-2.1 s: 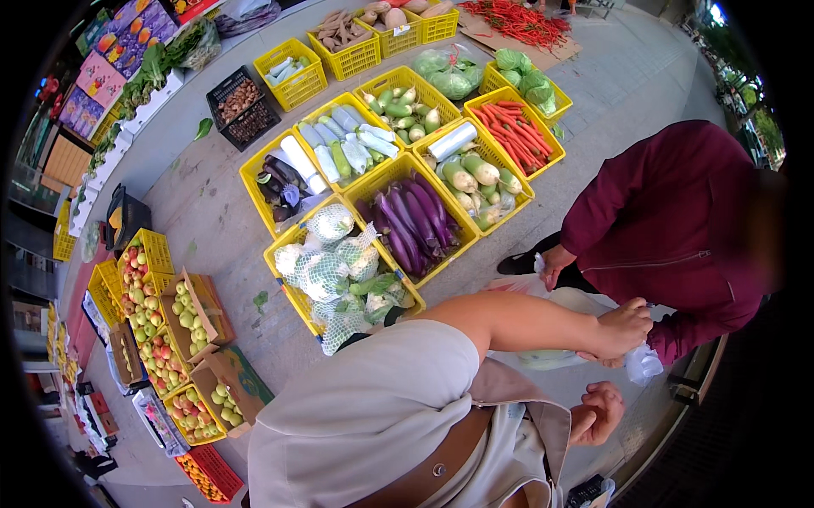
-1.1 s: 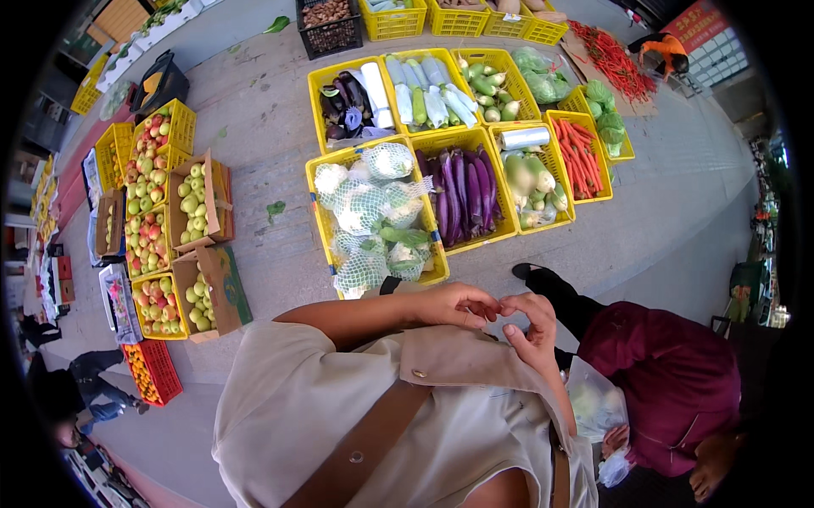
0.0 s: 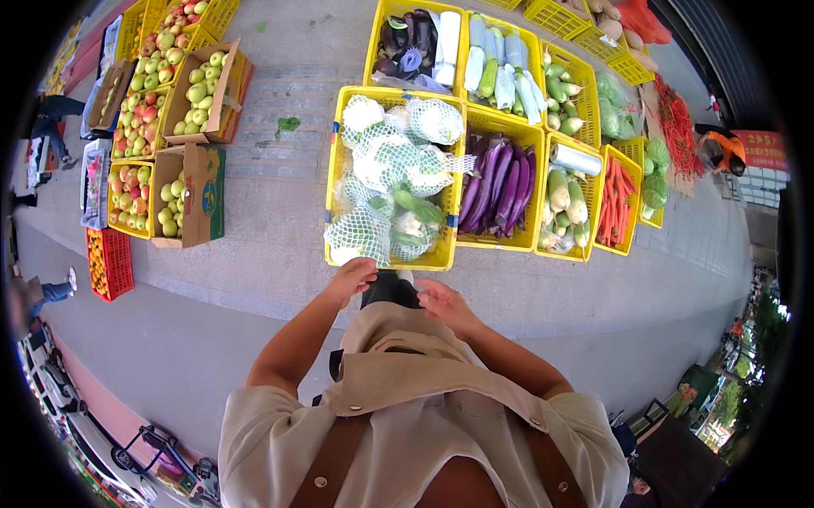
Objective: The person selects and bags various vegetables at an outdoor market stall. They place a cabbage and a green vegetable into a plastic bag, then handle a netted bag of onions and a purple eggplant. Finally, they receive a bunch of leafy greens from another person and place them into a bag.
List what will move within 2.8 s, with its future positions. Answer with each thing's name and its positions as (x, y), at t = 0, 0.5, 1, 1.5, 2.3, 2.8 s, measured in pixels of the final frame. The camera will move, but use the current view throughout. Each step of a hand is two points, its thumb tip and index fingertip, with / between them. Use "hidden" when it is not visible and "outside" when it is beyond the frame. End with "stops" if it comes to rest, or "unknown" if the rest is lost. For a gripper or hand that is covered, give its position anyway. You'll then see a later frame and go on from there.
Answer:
large cauliflower in white foam net: (385, 163) (383, 156) (403, 169) (422, 203) stops
leafy cauliflower in white foam net: (357, 236) (357, 236) (357, 236) (357, 236) (359, 222) (372, 192)
left hand: (370, 262)/(373, 265) (352, 164)/(352, 172) (389, 178)/(372, 177) (392, 222)/(373, 203) (347, 253)/(339, 252) (404, 210)/(404, 203)
right hand: (426, 297)/(422, 288) (395, 149)/(415, 135) (415, 182)/(433, 169) (454, 228)/(454, 232) (368, 245)/(381, 233) (439, 144)/(455, 132)

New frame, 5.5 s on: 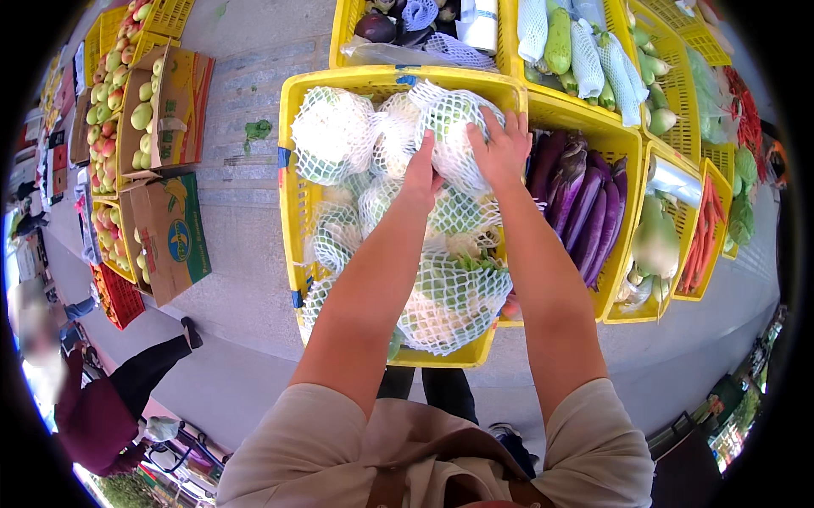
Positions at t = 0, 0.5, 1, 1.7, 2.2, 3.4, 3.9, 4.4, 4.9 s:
large cauliflower in white foam net: (452, 301) (452, 301) (452, 301) (434, 296) (448, 294) stops
round cauliflower in white foam net: (458, 136) (343, 211) (357, 211) stops
leafy cauliflower in white foam net: (320, 311) (320, 311) (320, 311) (329, 330) (352, 325) stops
left hand: (430, 135)/(435, 146) (321, 237)/(341, 223) (347, 243)/(342, 239) (390, 322)/(371, 299) (465, 442)/(457, 419) (224, 476)/(230, 460) (154, 432)/(164, 420) (69, 270)/(84, 253) (133, 36)/(158, 32)
right hand: (465, 133)/(490, 109) (353, 253)/(354, 214) (377, 244)/(372, 209) (417, 273)/(440, 244) (454, 415)/(464, 394) (209, 450)/(226, 439) (167, 371)/(190, 364) (85, 213)/(105, 201) (200, 78)/(224, 82)

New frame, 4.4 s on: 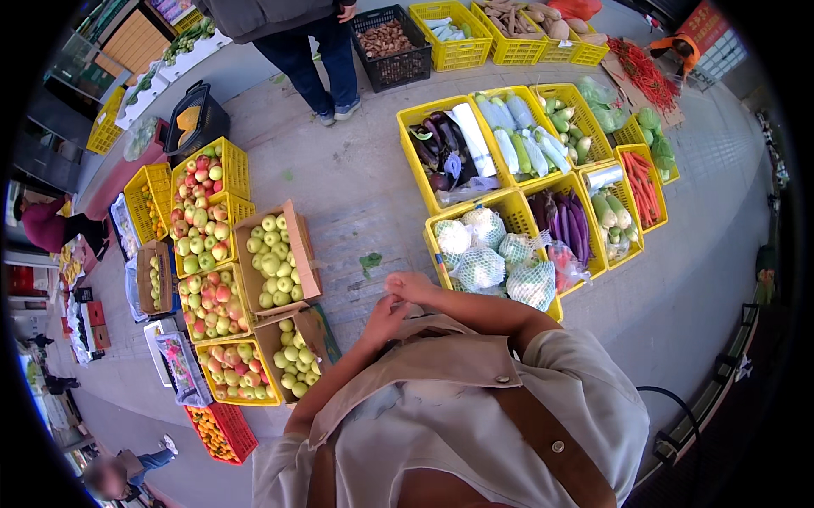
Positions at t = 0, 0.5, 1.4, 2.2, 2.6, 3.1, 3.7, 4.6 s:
rolled purple foam net: (453, 164) (453, 164) (455, 170) (415, 170) (432, 145) (429, 154) (426, 154) (504, 234)
purple foam net sleeve: (481, 185) (481, 185) (486, 192) (411, 180) (430, 152) (424, 162) (420, 162) (495, 241)
loose green leaf: (421, 132) (421, 132) (421, 132) (421, 132) (428, 134) (455, 171) (417, 150) (470, 210)
left hand: (408, 305)/(406, 301) (404, 200)/(406, 199) (456, 177)/(455, 173) (415, 171)/(417, 174) (431, 150)/(431, 143) (430, 156)/(427, 153) (429, 159)/(428, 156) (483, 247)/(496, 251)
right hand: (386, 288)/(388, 284) (424, 222)/(429, 223) (477, 195)/(482, 190) (442, 179)/(445, 175) (443, 178)/(443, 178) (450, 181)/(451, 183) (449, 189)/(452, 193) (502, 238)/(512, 239)

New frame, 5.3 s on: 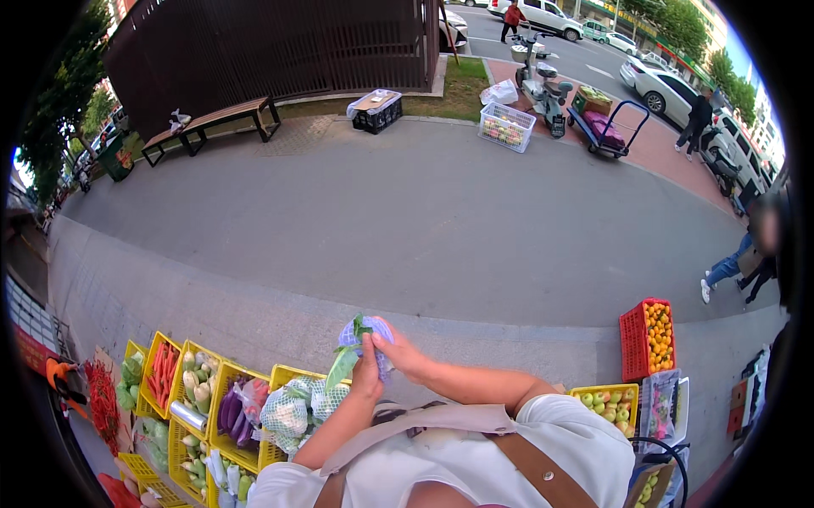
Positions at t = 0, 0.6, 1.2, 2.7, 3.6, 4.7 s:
rolled purple foam net: (368, 338) (388, 180) (369, 121) (380, 77) (370, 83) hidden
purple foam net sleeve: (373, 347) (393, 190) (368, 128) (376, 84) (363, 92) hidden
loose green leaf: (343, 363) (358, 191) (358, 125) (374, 76) (364, 84) hidden
left hand: (363, 336)/(374, 329) (385, 179)/(393, 185) (362, 123)/(362, 131) (320, 115)/(320, 118) (352, 95)/(350, 96) (383, 85)/(380, 84)
right hand: (373, 337)/(367, 322) (381, 181)/(384, 174) (369, 118)/(366, 119) (376, 77)/(384, 79) (366, 97)/(369, 101) (366, 101)/(364, 106)

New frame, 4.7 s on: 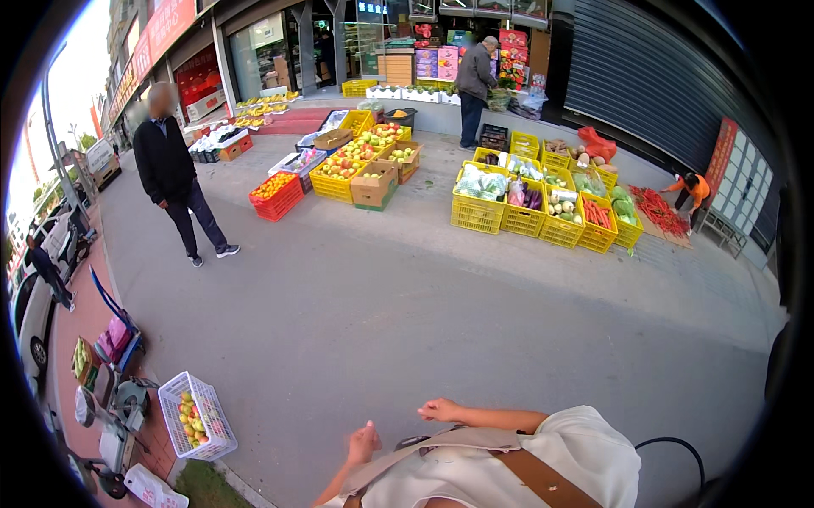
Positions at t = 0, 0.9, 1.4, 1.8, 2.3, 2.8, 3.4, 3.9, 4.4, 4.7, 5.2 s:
left hand: (370, 422)/(374, 440) (425, 299)/(428, 305) (449, 250)/(450, 253) (452, 195)/(454, 198) (435, 155)/(437, 159) (423, 133)/(425, 136) (441, 121)/(443, 124) (463, 122)/(465, 124) (470, 138)/(470, 141) (461, 145)/(462, 148) (464, 144)/(464, 146)
right hand: (419, 411)/(424, 417) (440, 323)/(440, 325) (463, 273)/(464, 277) (508, 257)/(514, 263) (477, 215)/(482, 222) (443, 164)/(444, 167) (461, 181)/(463, 185) (469, 143)/(471, 145) (494, 158)/(497, 159) (496, 164)/(496, 166) (484, 148)/(485, 150)

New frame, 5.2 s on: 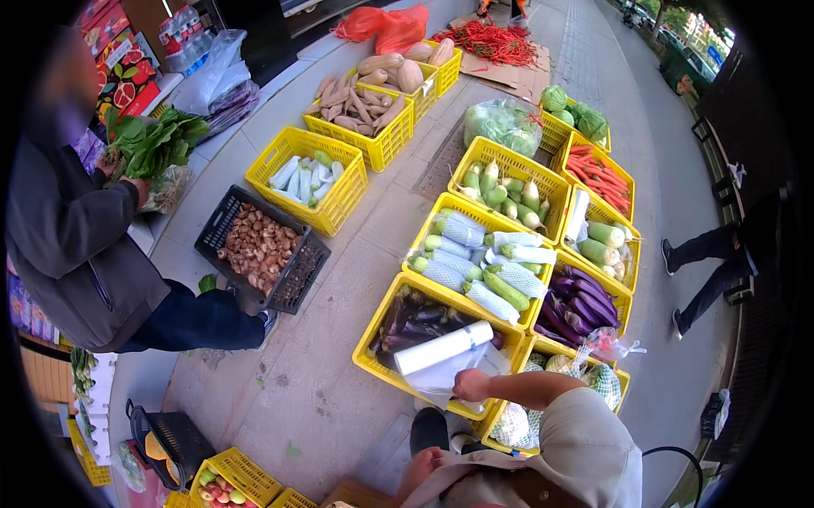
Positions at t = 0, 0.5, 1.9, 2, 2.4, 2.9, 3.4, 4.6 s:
white roll of plastic bags: (443, 348) (439, 323) (439, 323) (439, 323) (439, 323) (439, 323) (439, 323) hidden
thin clear plastic bag: (441, 377) (576, 310) outside outside (347, 499) (348, 499) (361, 497) (420, 458)
left hand: (428, 453)/(437, 452) (410, 453)/(418, 449) outside outside outside (303, 502)/(297, 497) (311, 487)/(306, 482) outside
right hand: (459, 394)/(463, 391) (646, 308)/(645, 313) outside outside (380, 480)/(393, 475) outside (413, 504)/(411, 495) (470, 397)/(460, 387)

